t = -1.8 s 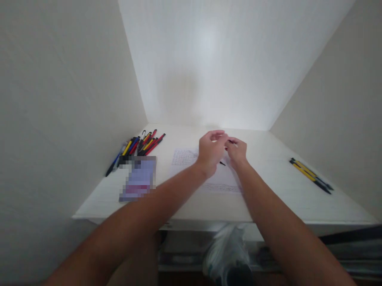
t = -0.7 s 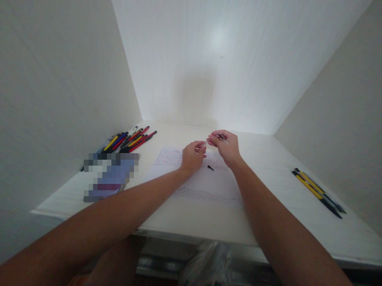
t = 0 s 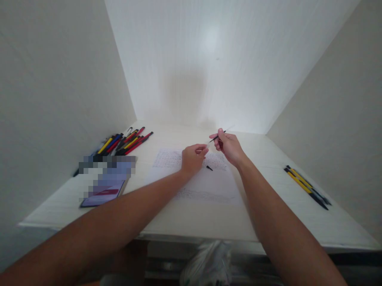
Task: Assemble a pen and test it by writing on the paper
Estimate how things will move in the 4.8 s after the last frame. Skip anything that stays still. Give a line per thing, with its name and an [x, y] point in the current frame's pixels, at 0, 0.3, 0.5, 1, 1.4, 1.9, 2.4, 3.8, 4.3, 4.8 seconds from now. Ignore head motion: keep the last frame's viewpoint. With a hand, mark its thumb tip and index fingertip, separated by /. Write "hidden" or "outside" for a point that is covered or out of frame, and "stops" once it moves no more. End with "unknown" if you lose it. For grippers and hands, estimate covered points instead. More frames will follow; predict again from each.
thin ink refill: [217, 137] [220, 137] [222, 136] [216, 142] [215, 141] [213, 143] [169, 128] [202, 145] [201, 145] [198, 141]
clear lower pen barrel: [202, 149] [204, 149] [205, 150] [213, 150] [214, 150] [212, 150] [170, 133] hidden hidden hidden
small black pen plunger: [209, 168] [209, 168] [209, 168] [209, 168] [209, 168] [209, 168] hidden [209, 151] [208, 152] [190, 144]
left hand: [208, 148]/[208, 147] [209, 149]/[210, 148] [210, 150]/[211, 148] [214, 151]/[215, 150] [215, 154]/[215, 150] [217, 159]/[214, 146] [174, 134]/[174, 130] [202, 153]/[201, 154] [201, 154]/[201, 155] [201, 147]/[198, 150]
right hand: [218, 128]/[210, 138] [221, 126]/[214, 139] [223, 126]/[215, 139] [213, 134]/[208, 143] [215, 138]/[214, 134] [214, 137]/[214, 133] [209, 170]/[205, 168] [210, 149]/[211, 146] [209, 152]/[208, 150] [204, 146]/[206, 147]

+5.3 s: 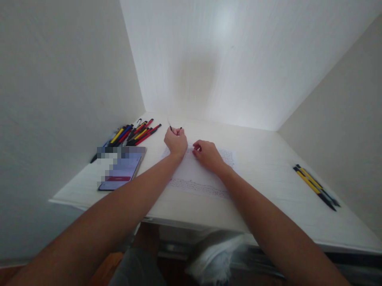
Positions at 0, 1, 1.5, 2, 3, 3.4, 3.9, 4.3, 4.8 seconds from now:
thin ink refill: [171, 128] [184, 130] [190, 133] hidden hidden hidden [208, 142] [208, 136] [204, 135]
clear lower pen barrel: hidden hidden hidden hidden hidden hidden [202, 142] [202, 135] [198, 131]
small black pen plunger: [181, 128] [200, 129] [204, 132] hidden hidden hidden hidden hidden hidden
clear upper pen barrel with clip: hidden [203, 142] [204, 140] [209, 137] [220, 141] [221, 141] [217, 143] [220, 138] [212, 141]
left hand: [182, 130]/[177, 134] [201, 132]/[189, 139] [203, 138]/[194, 141] unknown
right hand: [196, 150]/[193, 148] [204, 146]/[202, 149] [204, 145]/[204, 150] [207, 141]/[206, 146] [226, 140]/[219, 140] [228, 141]/[221, 140] [223, 142]/[215, 143] [222, 139]/[218, 139] [213, 140]/[210, 145]

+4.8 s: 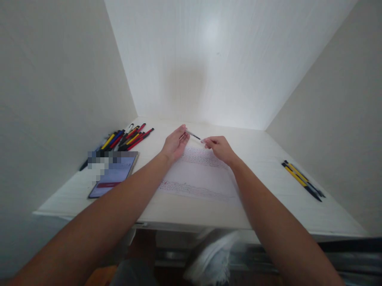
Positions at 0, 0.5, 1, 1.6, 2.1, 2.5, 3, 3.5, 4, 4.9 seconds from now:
clear lower pen barrel: [189, 133] [190, 133] [196, 133] [197, 135] [197, 136] [195, 135] [205, 134] [208, 139] [217, 142] [203, 160]
small black pen plunger: hidden hidden hidden hidden hidden hidden hidden hidden [239, 128] [227, 153]
clear upper pen barrel with clip: [204, 142] [203, 144] [209, 143] [209, 142] [209, 141] [210, 139] [219, 130] [220, 133] [232, 132] [219, 156]
left hand: [186, 127]/[184, 127] [189, 127]/[187, 127] [193, 128]/[193, 126] [194, 129]/[191, 129] [194, 130]/[191, 130] [189, 129]/[190, 134] [200, 135]/[200, 136] [207, 141]/[206, 139] [198, 158]/[198, 148] [203, 157]/[201, 148]
right hand: [205, 141]/[202, 146] [202, 142]/[199, 148] [206, 138]/[205, 144] [207, 138]/[209, 145] [209, 137]/[209, 144] [206, 140]/[206, 139] [226, 123]/[217, 129] [224, 121]/[210, 130] [214, 134]/[211, 143] [195, 160]/[198, 163]

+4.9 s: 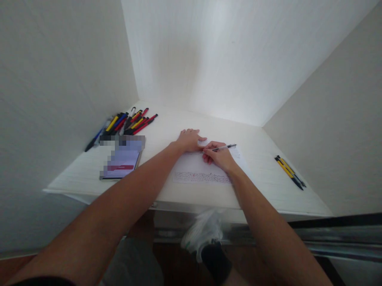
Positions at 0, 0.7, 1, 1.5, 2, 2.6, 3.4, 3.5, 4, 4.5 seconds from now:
clear lower pen barrel: [211, 150] [212, 149] [212, 149] [212, 149] [213, 150] [214, 151] [220, 148] [222, 148] [260, 178] [247, 177]
small black pen plunger: [235, 145] [234, 145] [233, 145] [233, 146] [233, 146] [234, 146] [245, 144] [250, 148] [297, 174] [280, 174]
clear upper pen barrel with clip: [226, 147] [226, 146] [226, 147] [226, 147] [227, 147] [228, 148] [237, 145] [240, 148] [285, 176] [268, 175]
right hand: [203, 149]/[205, 152] [206, 149]/[207, 154] [206, 149]/[207, 154] [206, 149]/[207, 155] [206, 149]/[208, 155] [208, 149]/[208, 156] [213, 147]/[214, 152] [215, 146]/[215, 151] [252, 173]/[252, 180] [238, 175]/[239, 180]

